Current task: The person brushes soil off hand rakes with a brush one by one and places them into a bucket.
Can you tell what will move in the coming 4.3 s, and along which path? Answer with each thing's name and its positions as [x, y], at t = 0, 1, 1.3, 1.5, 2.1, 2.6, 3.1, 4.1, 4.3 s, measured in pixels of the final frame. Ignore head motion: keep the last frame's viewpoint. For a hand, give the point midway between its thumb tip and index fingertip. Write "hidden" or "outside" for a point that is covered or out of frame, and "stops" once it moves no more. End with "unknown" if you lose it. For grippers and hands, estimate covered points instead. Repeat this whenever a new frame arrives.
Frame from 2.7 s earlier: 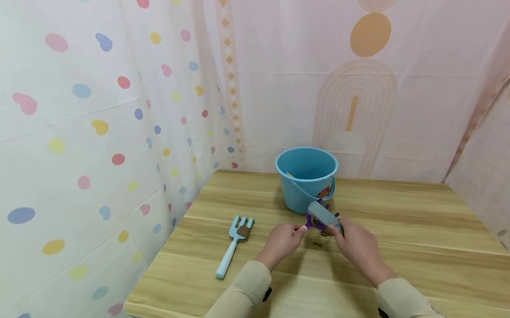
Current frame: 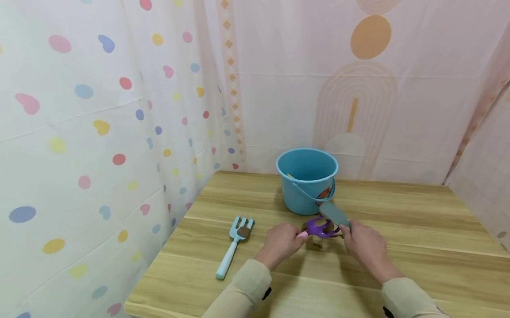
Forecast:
purple hand rake with pink handle: [309, 231] [314, 234] [315, 233] [314, 235] [309, 226] [309, 225] [309, 225] [309, 222] [309, 216]
gray-blue scrub brush: [339, 219] [338, 226] [340, 224] [342, 224] [333, 220] [333, 226] [340, 225] [361, 210] [364, 205]
left hand: [289, 238] [294, 242] [294, 240] [293, 241] [287, 234] [287, 233] [287, 234] [287, 231] [286, 221]
right hand: [331, 230] [332, 234] [334, 232] [335, 231] [329, 231] [328, 236] [335, 236] [353, 222] [355, 217]

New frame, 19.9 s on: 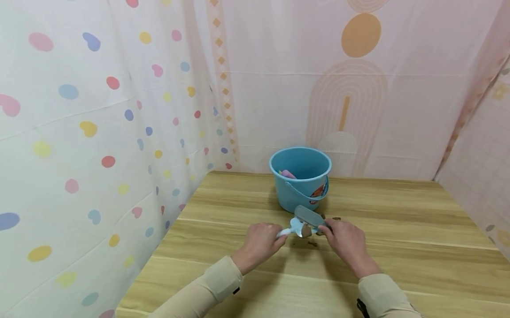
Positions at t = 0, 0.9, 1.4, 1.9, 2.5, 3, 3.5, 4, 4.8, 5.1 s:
gray-blue scrub brush: [317, 220] [315, 226] [319, 223] [320, 221] [321, 219] [324, 214] [315, 220] [317, 218] [319, 216] [329, 219]
right hand: [309, 228] [309, 231] [313, 232] [313, 229] [314, 228] [314, 221] [308, 226] [312, 227] [312, 225] [321, 229]

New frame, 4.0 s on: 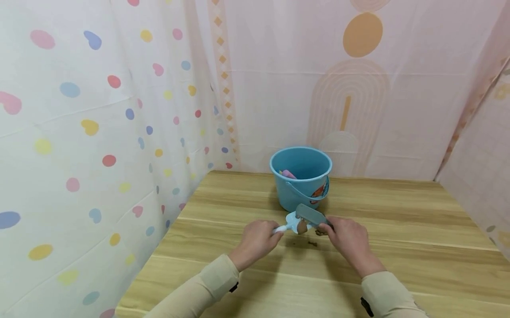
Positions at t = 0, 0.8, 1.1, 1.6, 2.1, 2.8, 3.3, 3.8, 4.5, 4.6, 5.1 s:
gray-blue scrub brush: [318, 218] [320, 216] [330, 219] [324, 214] [313, 224] [319, 218] [314, 220] [312, 224] [314, 222] stops

